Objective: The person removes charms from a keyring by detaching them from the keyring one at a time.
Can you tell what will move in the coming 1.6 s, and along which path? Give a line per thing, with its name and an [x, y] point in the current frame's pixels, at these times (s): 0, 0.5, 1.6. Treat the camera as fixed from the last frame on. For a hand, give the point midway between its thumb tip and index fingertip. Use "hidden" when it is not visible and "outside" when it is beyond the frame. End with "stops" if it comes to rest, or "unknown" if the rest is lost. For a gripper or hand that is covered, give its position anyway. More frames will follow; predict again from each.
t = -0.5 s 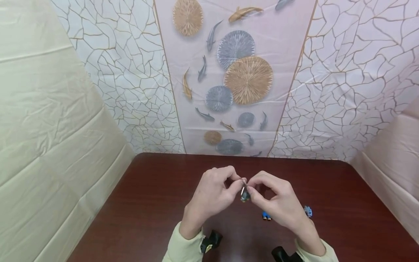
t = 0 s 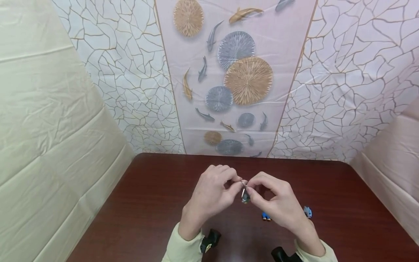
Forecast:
small metal keyring: [243, 190] [242, 191] [204, 199]
green figure charm: [245, 197] [247, 198] [248, 214]
left hand: [244, 182] [246, 183] [211, 193]
right hand: [251, 190] [252, 191] [254, 206]

